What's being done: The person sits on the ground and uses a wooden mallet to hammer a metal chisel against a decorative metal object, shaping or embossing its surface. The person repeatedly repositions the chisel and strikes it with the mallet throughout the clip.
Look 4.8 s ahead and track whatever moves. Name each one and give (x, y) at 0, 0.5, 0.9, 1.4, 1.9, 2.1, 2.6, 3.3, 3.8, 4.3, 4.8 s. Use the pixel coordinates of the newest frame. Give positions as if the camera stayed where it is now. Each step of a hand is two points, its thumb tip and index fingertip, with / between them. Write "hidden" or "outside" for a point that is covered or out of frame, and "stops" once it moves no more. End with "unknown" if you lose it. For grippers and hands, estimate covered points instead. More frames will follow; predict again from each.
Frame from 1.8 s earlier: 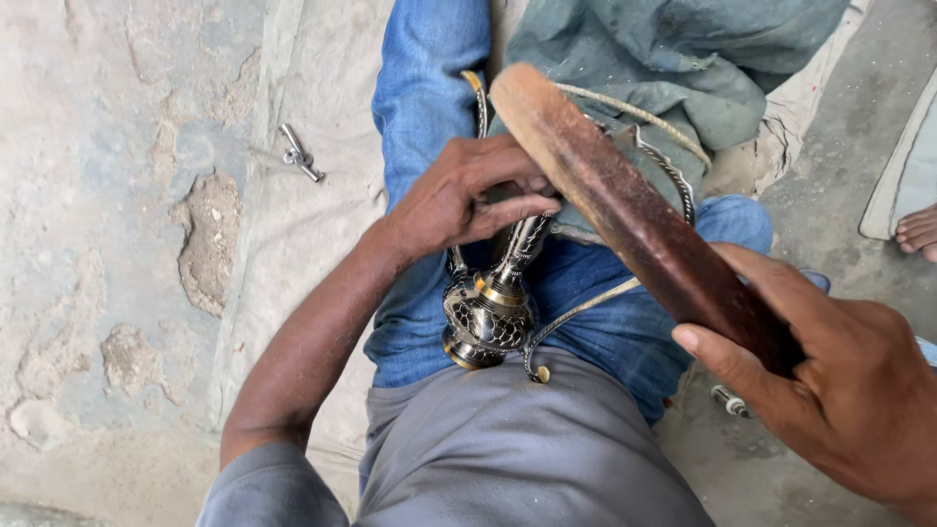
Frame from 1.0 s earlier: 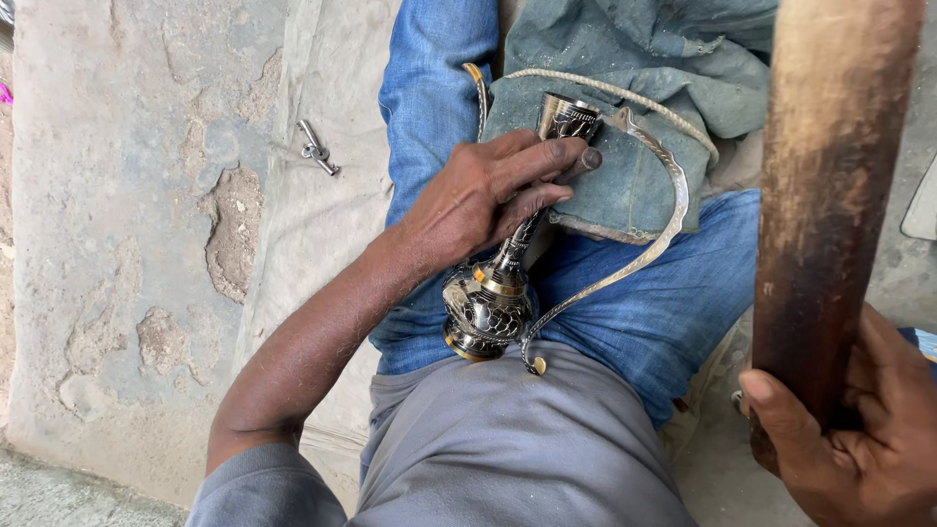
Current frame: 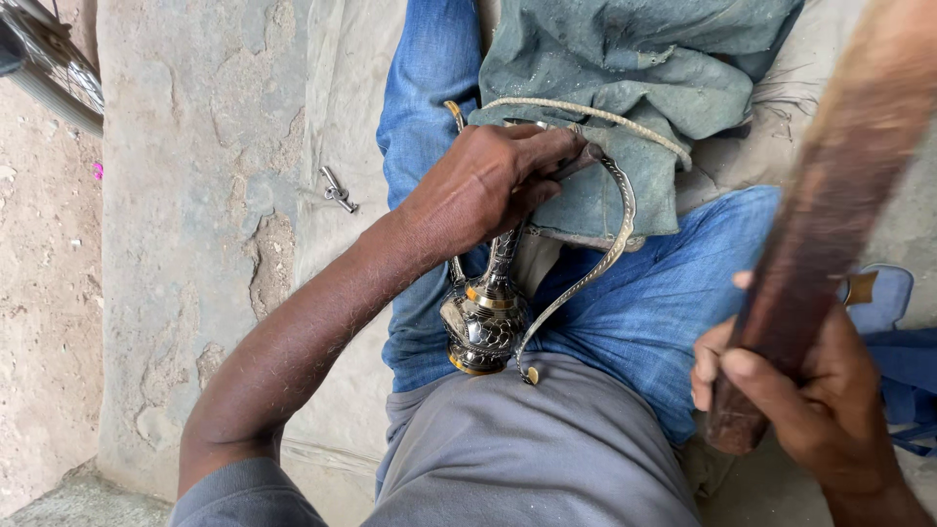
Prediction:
wooden mallet stick: (823, 220) (701, 219) (755, 202) (694, 225) (707, 198) (678, 214) (697, 198) (771, 185) (716, 198) (697, 211) (686, 178)
metal chisel: (574, 154) (590, 161) (584, 158) (583, 157) (582, 156) (582, 156) (583, 158) (576, 154) (569, 160) (564, 166) (550, 161)
left hand: (555, 189)/(581, 148) (559, 186)/(587, 148) (559, 192)/(573, 153) (558, 187)/(582, 153) (558, 190)/(581, 143) (561, 188)/(586, 143) (563, 190)/(586, 144) (562, 191)/(579, 134) (560, 196)/(577, 141) (557, 201)/(571, 153) (555, 199)/(554, 155)
right hand: (739, 354)/(747, 289) (705, 353)/(738, 291) (710, 342)/(745, 267) (729, 353)/(762, 273) (711, 337)/(749, 258) (705, 331)/(738, 253) (720, 326)/(750, 250) (738, 329)/(772, 246) (747, 336)/(794, 249) (747, 349)/(780, 256) (732, 342)/(787, 236)

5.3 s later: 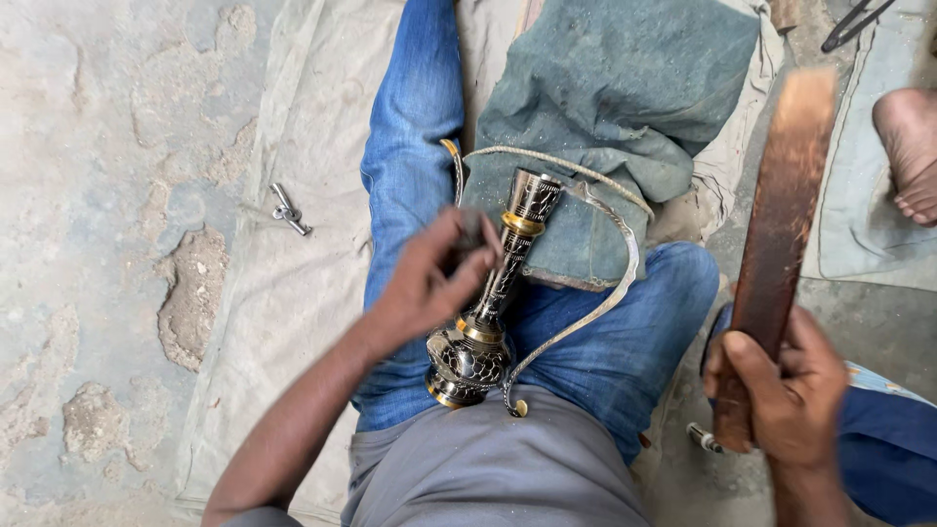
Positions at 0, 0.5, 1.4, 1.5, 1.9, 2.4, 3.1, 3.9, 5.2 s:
wooden mallet stick: (770, 256) (672, 318) (716, 413) (695, 409) (710, 405) (780, 449) (693, 381) (714, 365) (816, 335)
metal chisel: (467, 234) (347, 314) (553, 269) (559, 247) (567, 228) (593, 218) (527, 221) (568, 265) (628, 300)
engraved black and brass ewer: (493, 297) (420, 289) (588, 304) (584, 295) (583, 285) (603, 281) (584, 285) (588, 296) (582, 312)
left hand: (491, 258)/(495, 237) (383, 284)/(395, 270) (603, 275)/(631, 264) (612, 243)/(635, 240) (614, 222)/(635, 216) (637, 218)/(652, 215) (549, 235)/(554, 214) (605, 301)/(624, 274) (608, 325)/(633, 291)
right hand: (734, 337)/(735, 302) (637, 327)/(643, 300) (622, 417)/(643, 399) (609, 419)/(629, 398) (623, 406)/(647, 386) (673, 426)/(686, 409) (632, 386)/(645, 368) (640, 421)/(672, 375) (746, 386)/(756, 350)

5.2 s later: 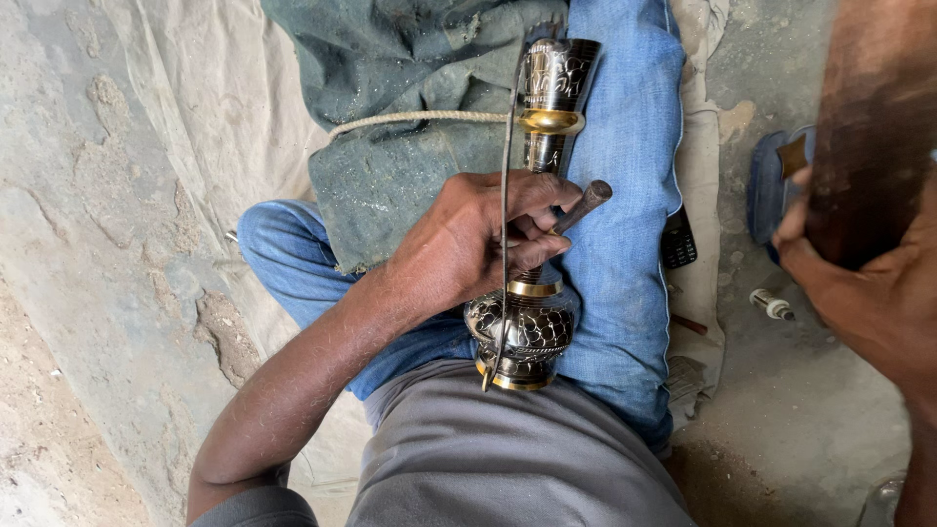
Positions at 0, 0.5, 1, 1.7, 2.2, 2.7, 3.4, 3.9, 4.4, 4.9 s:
wooden mallet stick: (876, 139) (886, 148) (883, 131) (798, 167) outside outside (902, 291) (928, 156) (789, 201) (831, 167)
metal chisel: (577, 211) (577, 206) (584, 205) (591, 211) (590, 209) (589, 209) (593, 184) (604, 184) (603, 187) (593, 183)
left hand: (564, 248)/(578, 198) (568, 240)/(584, 188) (571, 240)/(587, 187) (571, 242)/(597, 189) (577, 246)/(594, 187) (577, 247)/(588, 199) (585, 223)/(587, 177) (586, 223)/(610, 164) (585, 224)/(607, 170) (585, 221)/(605, 160)
right hand: (785, 242)/(789, 191) (781, 222)/(805, 187) (787, 214)/(804, 167) (822, 252)/(807, 195) (856, 220)/(899, 183) (868, 215)/(912, 167) (877, 245)/(914, 218) (822, 272)/(858, 241) (800, 279)/(810, 229) (804, 275)/(816, 254)

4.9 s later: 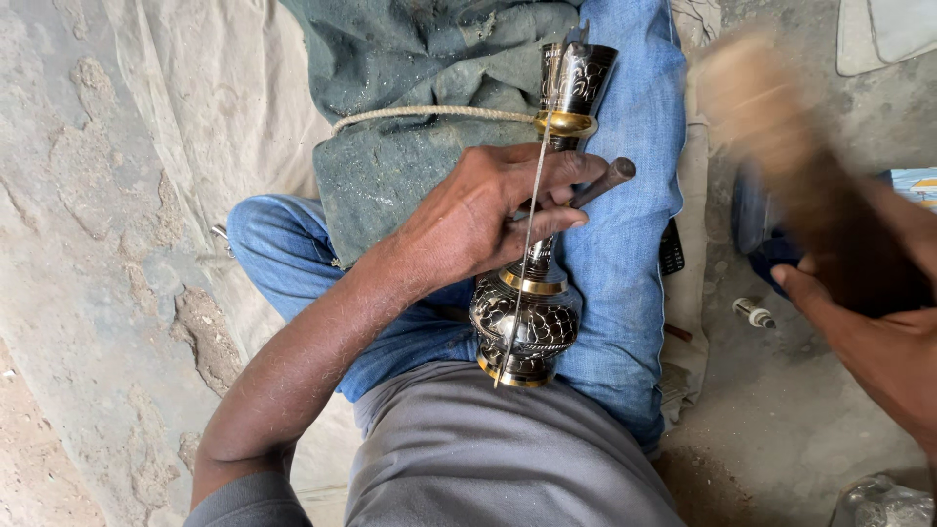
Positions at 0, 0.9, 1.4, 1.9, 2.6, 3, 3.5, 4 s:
wooden mallet stick: (813, 183) (906, 211) hidden hidden outside outside outside outside
metal chisel: (597, 186) (593, 184) (601, 170) (618, 154) (601, 167) (558, 167) (629, 100) (629, 121)
engraved black and brass ewer: (540, 243) (545, 244) (554, 232) (565, 225) (555, 236) (553, 234) (543, 239) (539, 242)
left hand: (588, 224)/(610, 164) (585, 222)/(589, 173) (597, 213)/(615, 156) (604, 203)/(619, 136) (585, 212)/(605, 144) (587, 196)/(599, 143) (613, 154)/(642, 73) (605, 160)/(630, 95)
right hand: (787, 286)/(798, 265) (809, 283)/(832, 272) unknown

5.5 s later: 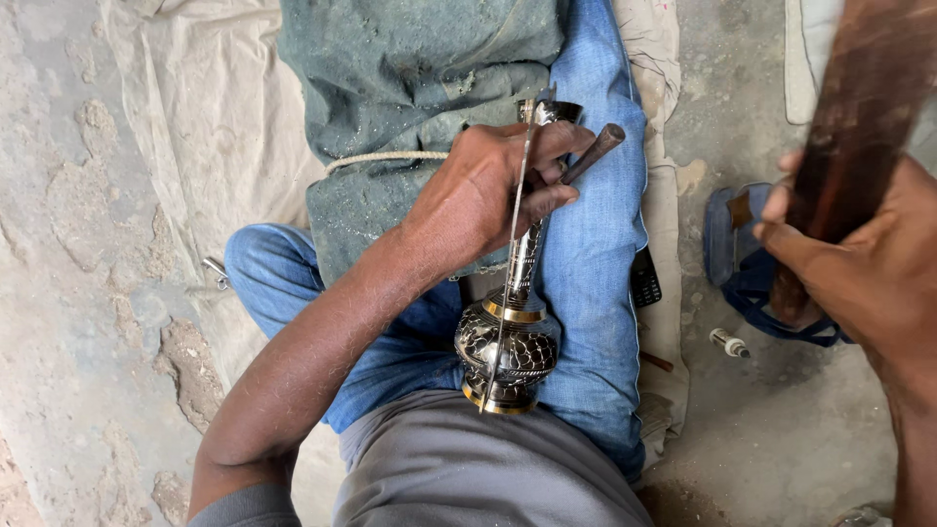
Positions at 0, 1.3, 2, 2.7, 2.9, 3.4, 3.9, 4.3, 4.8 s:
wooden mallet stick: (857, 139) (875, 121) (910, 146) (886, 130) hidden hidden hidden hidden (644, 291)
metal chisel: (589, 157) (585, 151) (580, 147) (498, 167) (447, 157) (461, 258) (472, 147) (538, 111) (536, 115)
left hand: (575, 199)/(592, 138) (580, 200)/(584, 139) (575, 191)/(570, 147) (537, 179)/(539, 134) (468, 198)/(450, 154) (505, 264)/(491, 235) (484, 167)/(487, 129) (515, 131)/(539, 92) (521, 150)/(502, 68)
right hand: (766, 226)/(776, 180) (801, 214)/(805, 166) (812, 201)/(828, 168) (793, 256)/(824, 216) (695, 213)/(755, 159) outside outside (632, 76)/outside (615, 312)/(618, 268)

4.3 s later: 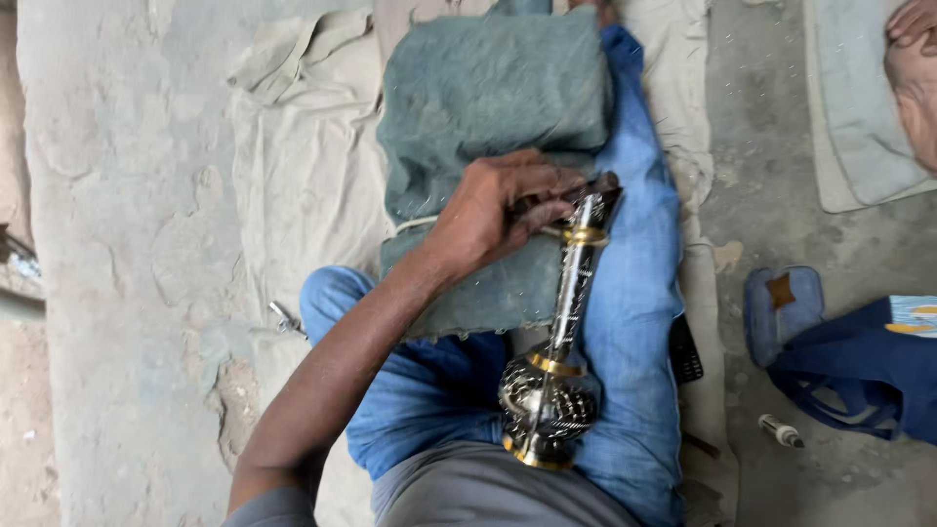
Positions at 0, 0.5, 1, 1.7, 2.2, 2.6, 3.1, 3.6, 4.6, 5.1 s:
wooden mallet stick: hidden (685, 366) (885, 245) (802, 167) (846, 166) (896, 178) (788, 180) (833, 171) outside (796, 174)
metal chisel: (583, 192) (581, 195) (610, 186) (618, 182) (622, 176) (622, 174) (619, 175) stops
left hand: (562, 208)/(584, 177) (567, 224)/(553, 157) (608, 221)/(626, 178) (611, 217)/(631, 164) (613, 216)/(626, 163) (613, 211)/(626, 159) (612, 211)/(624, 157) (615, 212)/(624, 153) (617, 204)/(624, 148) (614, 205)/(617, 149)
right hand: (668, 167)/(724, 85) (656, 385)/(658, 342) (759, 367)/(800, 299) (828, 257)/(825, 160) (811, 265)/(844, 193) (844, 281)/(810, 215) (843, 250)/(829, 217) (842, 245)/(862, 228) (860, 239)/(875, 248) (849, 253)/(870, 222)

